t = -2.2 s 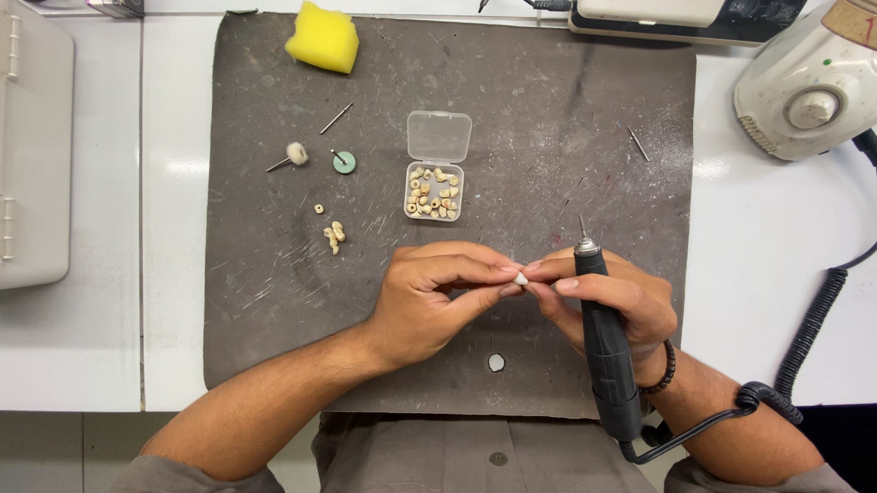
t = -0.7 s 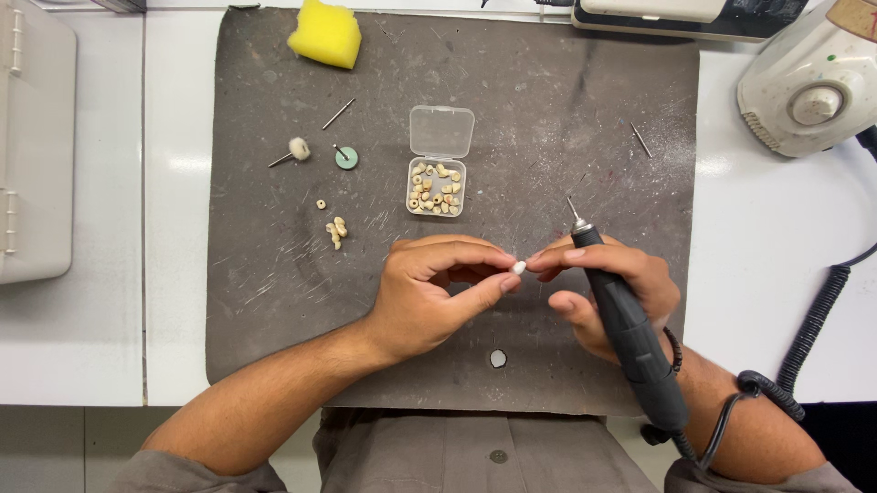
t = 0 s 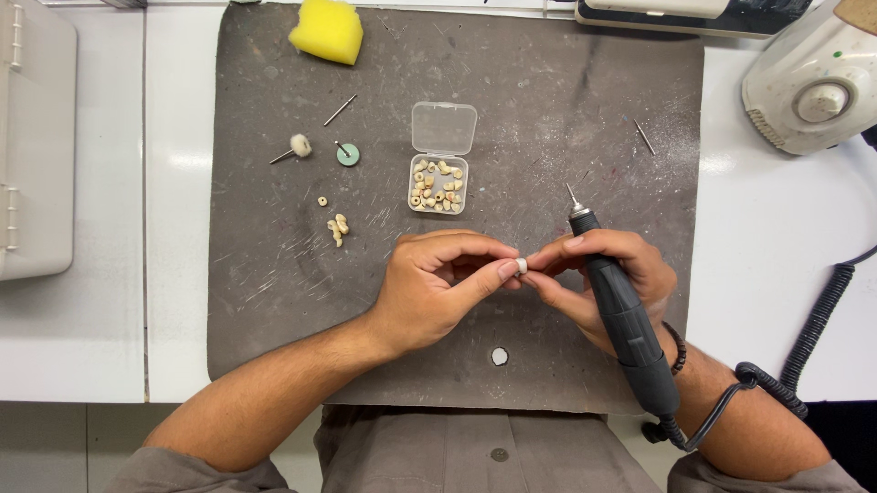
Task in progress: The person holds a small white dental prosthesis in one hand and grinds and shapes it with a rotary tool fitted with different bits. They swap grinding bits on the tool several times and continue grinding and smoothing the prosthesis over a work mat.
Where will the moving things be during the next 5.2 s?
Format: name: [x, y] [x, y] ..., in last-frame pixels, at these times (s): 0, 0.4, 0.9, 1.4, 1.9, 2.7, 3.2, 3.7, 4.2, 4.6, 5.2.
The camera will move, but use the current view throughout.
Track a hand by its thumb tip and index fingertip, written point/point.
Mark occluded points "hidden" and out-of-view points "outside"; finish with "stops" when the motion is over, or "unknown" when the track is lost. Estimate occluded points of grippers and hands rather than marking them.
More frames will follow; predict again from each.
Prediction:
small white dental prosthesis: [522, 266] [523, 265] [524, 264] [516, 260] [553, 228] [539, 247] [526, 262] [524, 261] [520, 269] stops
black corded rotary tool: [626, 318] [622, 320] [618, 320] [611, 322] [630, 276] [624, 287] [615, 310] [615, 309] [652, 301] [705, 322] [673, 356]
left hand: [506, 270]/[515, 260] [504, 268]/[520, 257] [504, 271]/[520, 255] [506, 275]/[509, 261] [518, 283]/[526, 260] [516, 273]/[519, 231] [510, 270]/[512, 228] [510, 272]/[516, 238] [517, 286]/[525, 266] stops
right hand: [537, 279]/[568, 238] [534, 278]/[563, 241] [533, 275]/[563, 243] [526, 283]/[543, 247] [554, 239]/[565, 213] [544, 259]/[550, 229] [534, 283]/[545, 247] [535, 277]/[552, 239] [575, 287]/[574, 227] [573, 286]/[591, 261] [550, 306]/[571, 277]

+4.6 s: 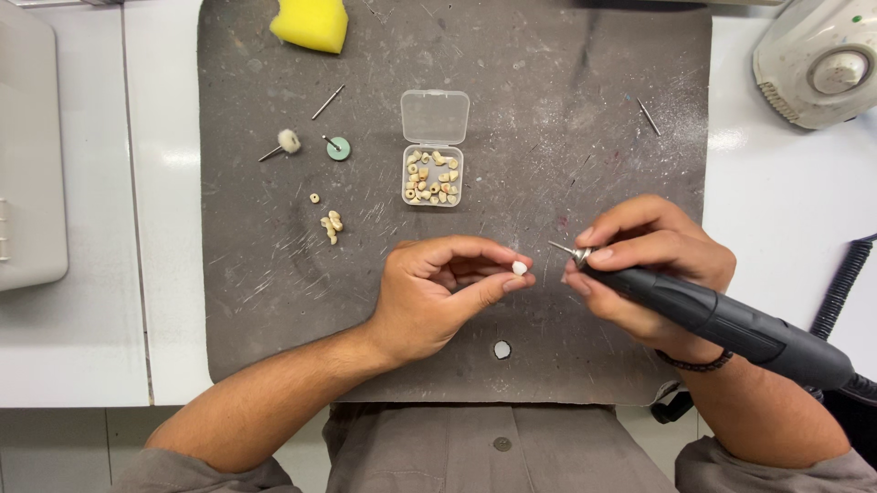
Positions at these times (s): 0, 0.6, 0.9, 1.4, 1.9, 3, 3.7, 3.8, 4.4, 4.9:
small white dental prosthesis: [519, 268] [521, 271] [519, 269] [518, 266] [519, 264] [505, 254] [514, 267] stops
black corded rotary tool: [713, 318] [679, 355] [662, 365] [659, 361] [663, 356] [674, 337] [675, 339] [676, 339] [663, 349] [657, 353]
left hand: [506, 282]/[515, 261] [508, 282]/[517, 261] [507, 282]/[516, 261] [507, 280]/[516, 259] [506, 278]/[516, 256] [491, 263]/[505, 244] [506, 284]/[516, 255] [506, 283]/[515, 252] [501, 281]/[510, 258] [503, 281]/[509, 258]
right hand: [573, 281]/[591, 255] [549, 303]/[570, 274] [541, 304]/[558, 280] [539, 303]/[552, 277] [542, 295]/[563, 269] [556, 280]/[579, 255] [548, 305]/[565, 277] [547, 301]/[564, 275] [538, 298]/[554, 272] [531, 298]/[547, 274]

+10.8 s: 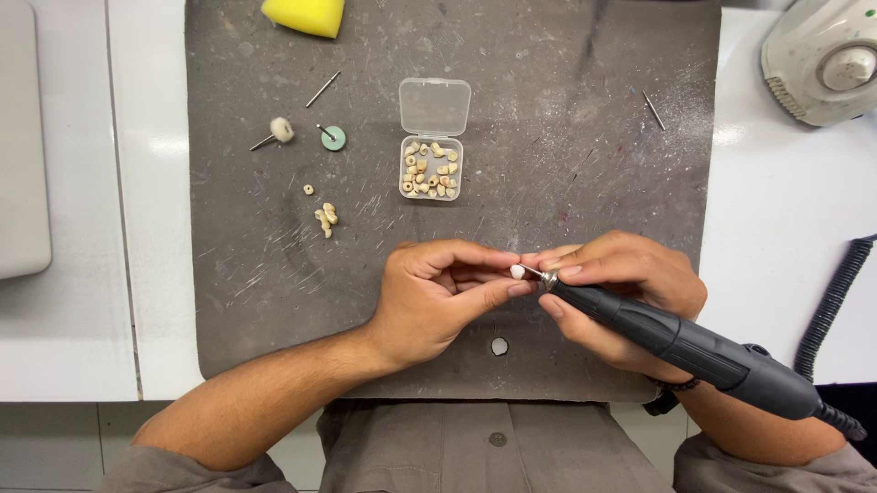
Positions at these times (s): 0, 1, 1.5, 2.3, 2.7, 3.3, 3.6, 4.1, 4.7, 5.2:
black corded rotary tool: [682, 345] [671, 356] [667, 359] [665, 362] [674, 356] [668, 361] [669, 359] [667, 361] stops

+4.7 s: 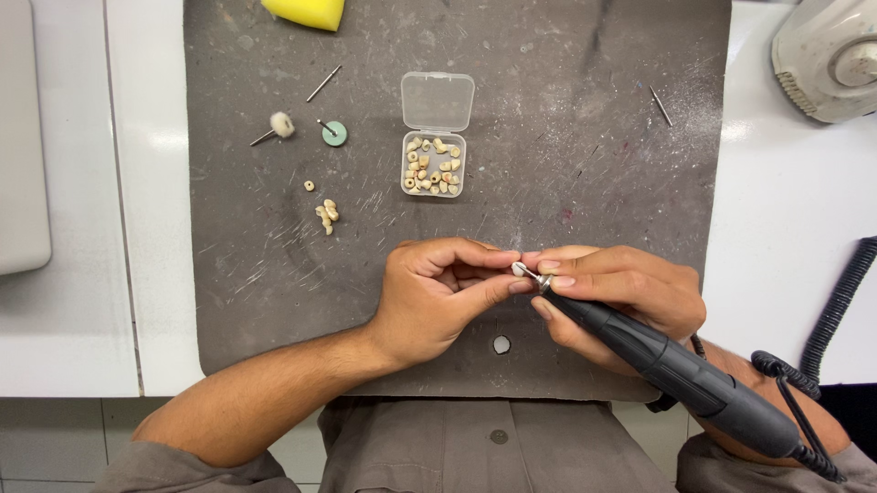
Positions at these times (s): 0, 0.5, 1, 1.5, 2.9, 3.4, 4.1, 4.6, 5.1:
black corded rotary tool: [670, 366] [669, 367] [670, 363] [670, 366] [670, 366] [672, 365] [694, 339] stops
left hand: [509, 282]/[516, 261] [508, 283]/[515, 262] [509, 283]/[516, 262] [510, 283]/[517, 262] [509, 281]/[517, 261] [508, 283]/[515, 259] [508, 263]/[536, 248] [511, 265]/[538, 256] [513, 264]/[535, 258]
right hand: [538, 302]/[557, 279] [538, 304]/[556, 277] [540, 300]/[559, 275] [537, 301]/[558, 277] [538, 304]/[556, 277] [537, 304]/[555, 278] [565, 280]/[586, 254] [569, 279]/[589, 254] [560, 286]/[582, 259]

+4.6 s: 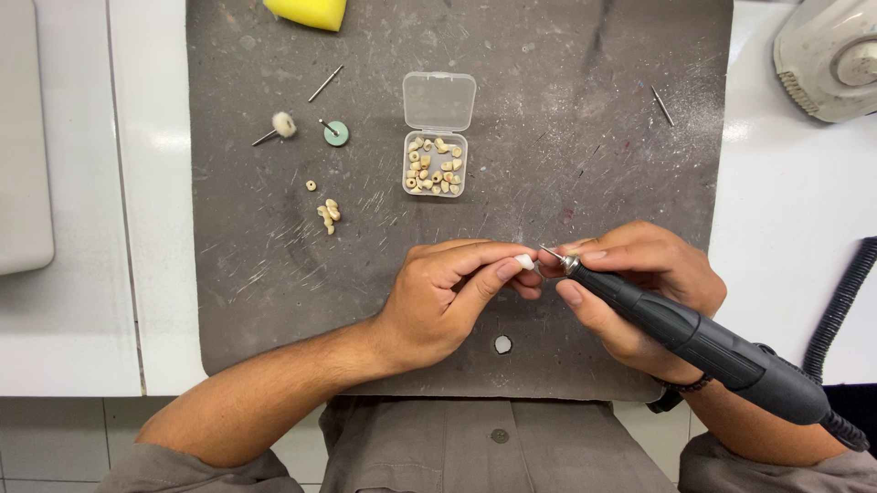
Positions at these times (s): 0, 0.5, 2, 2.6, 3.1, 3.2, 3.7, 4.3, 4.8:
black corded rotary tool: [699, 341] [693, 342] [690, 334] [659, 339] [725, 337] [728, 340] [687, 366] [673, 378] [671, 377]
left hand: [513, 265]/[540, 255] [514, 264]/[537, 257] [508, 252]/[532, 240] [512, 270]/[527, 242] [515, 286]/[533, 261] [515, 286]/[531, 263] stops
right hand: [571, 279]/[591, 253] [561, 285]/[584, 258] [603, 275]/[597, 231] [555, 274]/[574, 242] [587, 293]/[589, 262] [573, 294]/[592, 267] [546, 304]/[568, 276] stops

